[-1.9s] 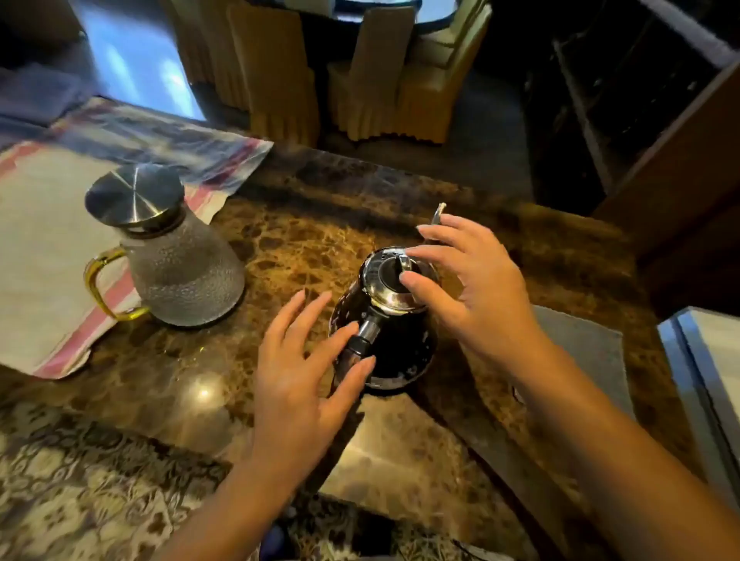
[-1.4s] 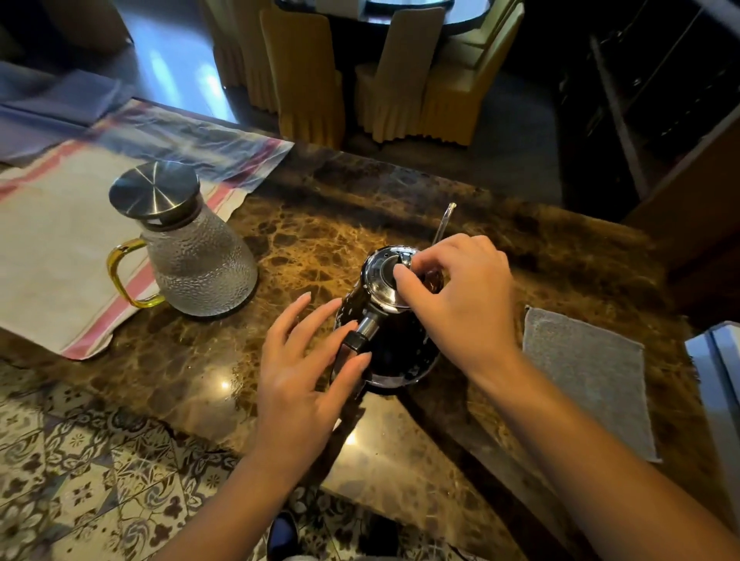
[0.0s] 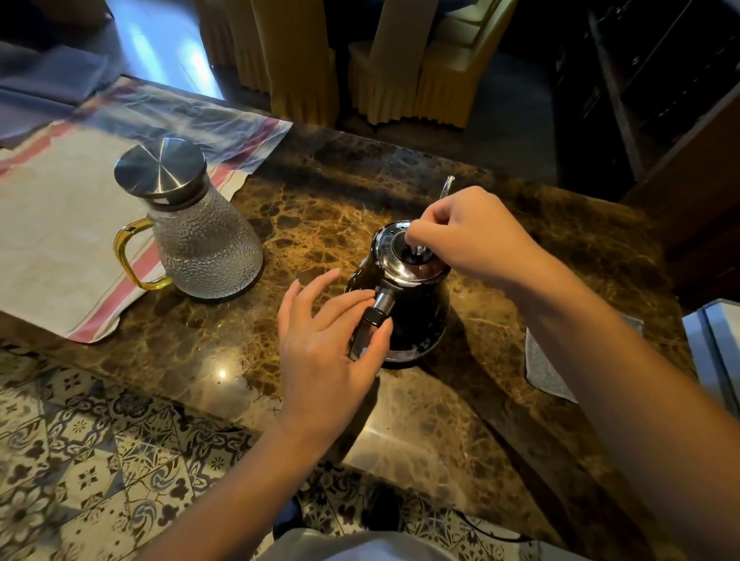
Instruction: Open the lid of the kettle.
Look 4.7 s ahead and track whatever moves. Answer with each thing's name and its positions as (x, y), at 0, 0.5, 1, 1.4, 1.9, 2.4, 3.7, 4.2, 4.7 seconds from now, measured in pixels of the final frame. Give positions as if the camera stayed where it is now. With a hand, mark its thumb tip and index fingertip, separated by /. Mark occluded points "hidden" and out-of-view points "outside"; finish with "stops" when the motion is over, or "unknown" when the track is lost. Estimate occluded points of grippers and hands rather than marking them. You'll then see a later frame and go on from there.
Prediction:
black gooseneck kettle: (402, 303) (400, 302) (400, 304) (399, 305) (397, 304) (398, 304) (376, 305) stops
chrome kettle lid with knob: (410, 252) (437, 236) (447, 239) (479, 265) (477, 367) (439, 394) stops
left hand: (381, 320)/(370, 301) (369, 322)/(358, 296) (377, 331)/(360, 297) (365, 333)/(362, 297) (364, 334)/(362, 297) (362, 331)/(359, 296) (128, 237)/(103, 202) (127, 242)/(130, 229) (130, 245)/(126, 227)
right hand: (408, 229)/(425, 255) (440, 222)/(455, 241) (459, 218)/(462, 231) (500, 249)/(498, 254) (487, 364)/(492, 357) (444, 385)/(451, 384) (278, 279)/(296, 215) (119, 185)/(133, 126) (115, 187)/(133, 142)

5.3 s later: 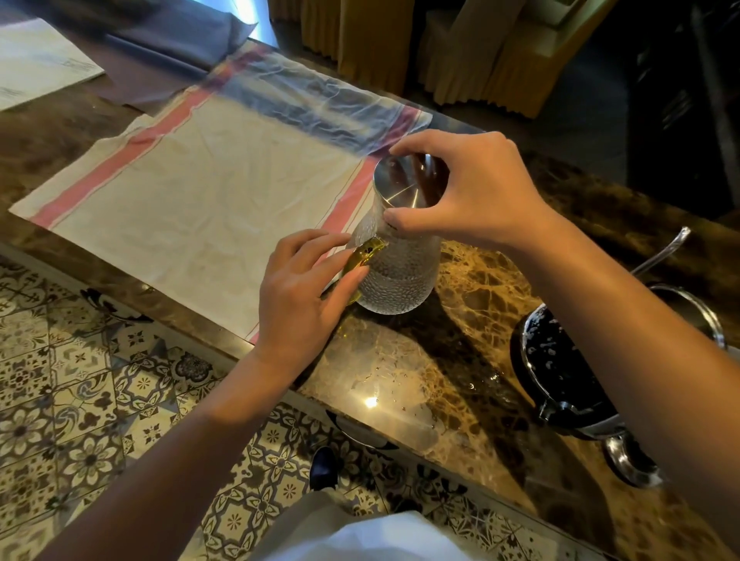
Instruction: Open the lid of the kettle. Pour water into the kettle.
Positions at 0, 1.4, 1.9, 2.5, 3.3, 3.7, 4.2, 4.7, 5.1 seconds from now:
black gooseneck kettle: (578, 365) (578, 365) (578, 365) (578, 365) (578, 365) (607, 348) (605, 343) (595, 333) (598, 334)
textured glass pitcher with yellow handle: (398, 259) (401, 245) (402, 245) (403, 245) (403, 248) (405, 248) (408, 249) (427, 254) (508, 271)
flat round steel pitcher lid: (407, 182) (474, 298) (406, 363) (403, 367) (411, 367) stops
left hand: (357, 266)/(348, 244) (351, 263)/(343, 242) (353, 264)/(345, 241) (354, 265)/(349, 242) (361, 266)/(355, 243) (361, 262)/(364, 248) (363, 248)/(371, 280) (399, 233)/(381, 283) (499, 226)/(455, 270)
right hand: (382, 206)/(389, 152) (468, 307)/(481, 273) (380, 388)/(396, 337) (374, 401)/(392, 336) (633, 381)/(674, 370) (636, 390)/(671, 375) (645, 387)/(618, 389) (664, 374)/(624, 408) (669, 377)/(619, 402)

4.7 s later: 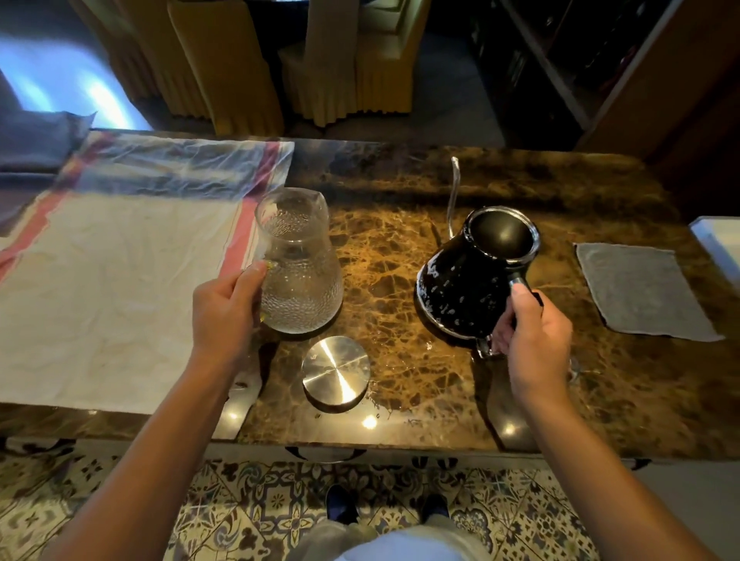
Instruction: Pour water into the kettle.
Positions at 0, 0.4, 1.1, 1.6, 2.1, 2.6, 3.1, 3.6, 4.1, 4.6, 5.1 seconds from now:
black gooseneck kettle: (474, 275) (494, 271) (512, 274) stops
textured glass pitcher with yellow handle: (298, 266) (364, 254) (415, 238) (423, 237) (431, 235) (423, 239) (419, 233) (416, 229) (417, 222) stops
left hand: (261, 258)/(262, 308) (327, 222)/(311, 272) (401, 183)/(381, 221) (442, 177)/(398, 198) (468, 184)/(418, 189) (461, 191)/(413, 192) (460, 188)/(411, 187) (465, 186)/(408, 183) (476, 175)/(416, 173) (481, 177)/(420, 172) (487, 172)/(426, 170)

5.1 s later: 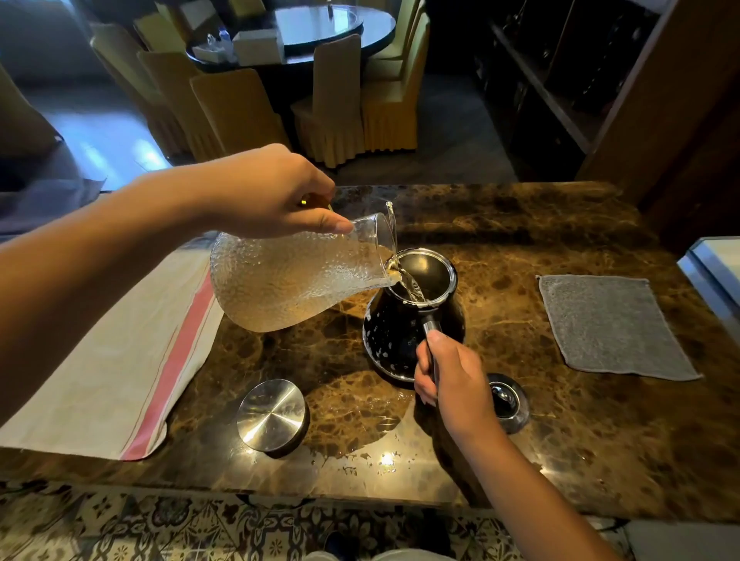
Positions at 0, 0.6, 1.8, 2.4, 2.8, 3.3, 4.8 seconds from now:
textured glass pitcher with yellow handle: (299, 274) (299, 274) (305, 297) (277, 258) (249, 264) (256, 275) (258, 308)
left hand: (351, 227)/(315, 224) (354, 227)/(317, 222) (322, 247)/(280, 262) (233, 213)/(233, 250) (196, 240)/(206, 271) (205, 253)/(216, 275) (247, 407)/(230, 386)

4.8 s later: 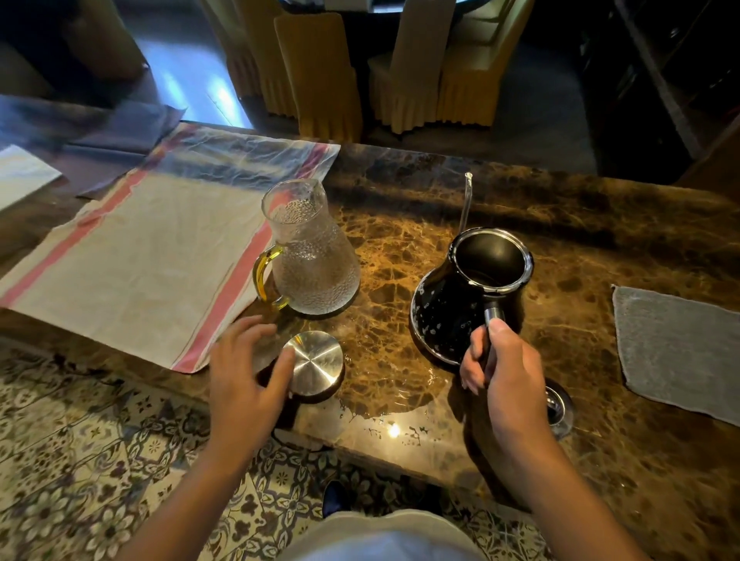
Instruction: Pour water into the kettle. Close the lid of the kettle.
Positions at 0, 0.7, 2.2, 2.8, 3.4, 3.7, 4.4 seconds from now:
black gooseneck kettle: (469, 297) (472, 299) (471, 299) (467, 300) (465, 302) (469, 306) (471, 318)
chrome kettle lid with knob: (556, 408) (556, 408) (556, 408) (556, 408) (549, 424) (546, 430) (580, 360)
flat round steel pitcher lid: (311, 362) (298, 317) (304, 193) (294, 195) stops
left hand: (292, 350)/(278, 327) (324, 333)/(302, 288) (323, 194)/(307, 173) (314, 217)/(317, 210) (473, 345)/(475, 324) (479, 354)/(469, 333) (444, 353)/(428, 321)
right hand: (489, 324)/(471, 358) (492, 325)/(472, 361) (499, 323)/(476, 360) (526, 328)/(501, 339) (504, 406)/(495, 365) (534, 406)/(526, 377) (592, 343)/(584, 354)

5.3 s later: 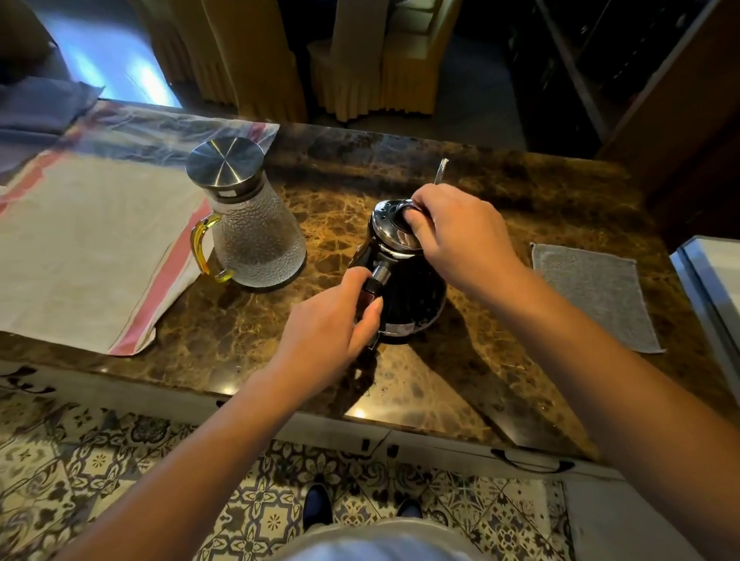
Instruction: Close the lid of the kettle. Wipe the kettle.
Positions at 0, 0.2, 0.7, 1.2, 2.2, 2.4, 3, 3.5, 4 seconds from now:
small grey cloth: (595, 295) (595, 295) (595, 295) (595, 295) (595, 295) (588, 293) (594, 296) (543, 299) (557, 383)
left hand: (381, 298)/(372, 277) (380, 298)/(373, 278) (380, 296)/(372, 273) (375, 297)/(360, 273) (566, 272)/(547, 236) (562, 276)/(542, 247) (579, 252)/(582, 243) (500, 233)/(518, 222) (495, 311)/(515, 286)
right hand: (404, 205)/(410, 205) (376, 212)/(405, 208) (376, 214)/(404, 198) (430, 222)/(436, 196) (604, 275)/(621, 254) (608, 285)/(618, 260) (584, 284)/(590, 261) (550, 288)/(550, 296) (531, 311)/(516, 309)

